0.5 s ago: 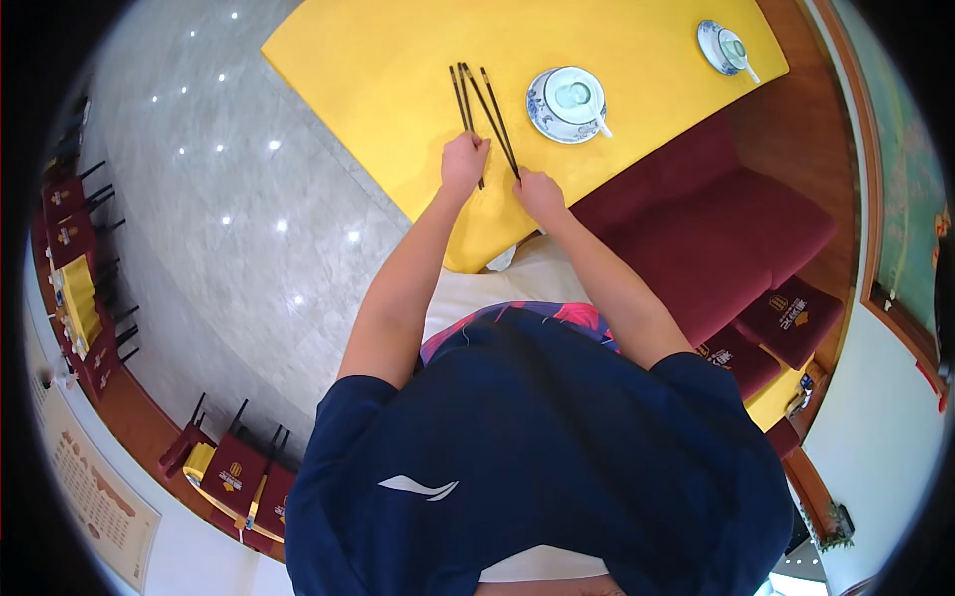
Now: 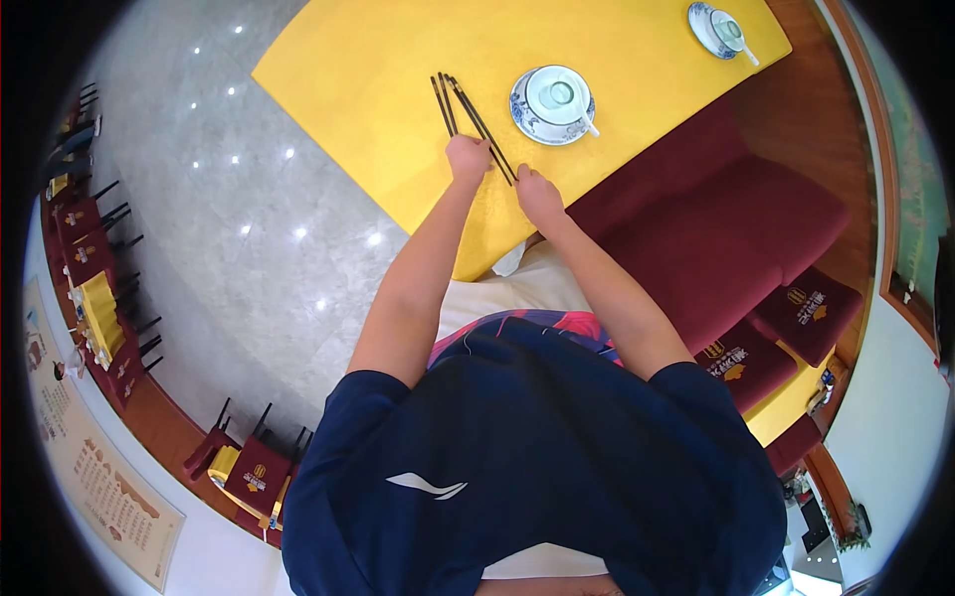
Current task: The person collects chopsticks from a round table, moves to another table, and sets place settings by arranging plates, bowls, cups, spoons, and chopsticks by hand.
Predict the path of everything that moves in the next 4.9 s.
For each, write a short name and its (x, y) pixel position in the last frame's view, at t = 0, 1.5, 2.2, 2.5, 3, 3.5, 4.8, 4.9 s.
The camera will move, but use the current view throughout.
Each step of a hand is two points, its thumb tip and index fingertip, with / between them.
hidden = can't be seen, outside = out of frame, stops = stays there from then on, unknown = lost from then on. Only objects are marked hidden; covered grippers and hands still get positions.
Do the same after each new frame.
pair of black chopsticks: (482, 130) (538, 170) (538, 157) (524, 153) (551, 146) (670, 79) (699, 22) (697, 21)
left hand: (491, 142)/(487, 151) (521, 157)/(534, 161) (532, 169)/(535, 161) (528, 158)/(525, 154) (560, 160)/(561, 153) (668, 66)/(663, 70) (688, 4)/(684, 5) (684, 1)/(680, 3)
right hand: (517, 182)/(525, 179) (552, 187)/(554, 178) (544, 167)/(544, 153) (570, 180)/(574, 171) (554, 183)/(556, 177) (710, 147)/(695, 143) (729, 60)/(717, 60) (731, 58)/(718, 60)

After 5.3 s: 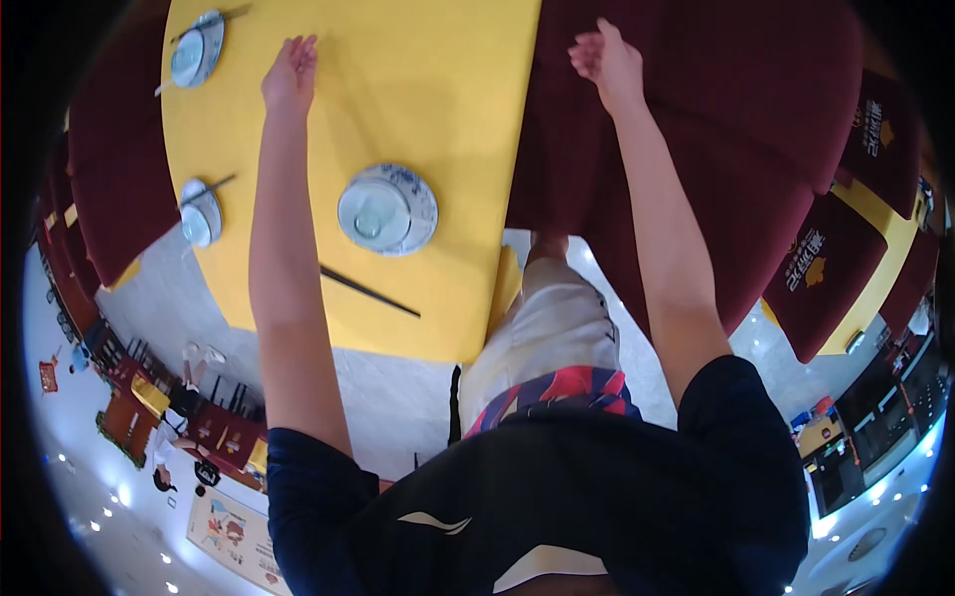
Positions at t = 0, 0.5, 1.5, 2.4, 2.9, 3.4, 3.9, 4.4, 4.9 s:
pair of black chopsticks: (366, 291) (366, 291) (418, 324) (436, 333) (383, 370) (397, 353) (384, 264) (400, 218) (397, 219)
left hand: (291, 43)/(299, 40) (367, 361)/(372, 350) (386, 326)/(398, 314) (396, 305)/(406, 316) (385, 394)/(379, 387) (384, 412)/(381, 409) (299, 285)/(300, 273) (323, 226)/(325, 218) (316, 223)/(320, 218)
right hand: (600, 23)/(581, 39) (421, 313)/(438, 305) (453, 379)/(464, 377) (449, 430)/(459, 420) (391, 426)/(390, 417) (394, 386)/(399, 374) (446, 309)/(451, 305) (459, 251)/(459, 251) (465, 248)/(461, 250)

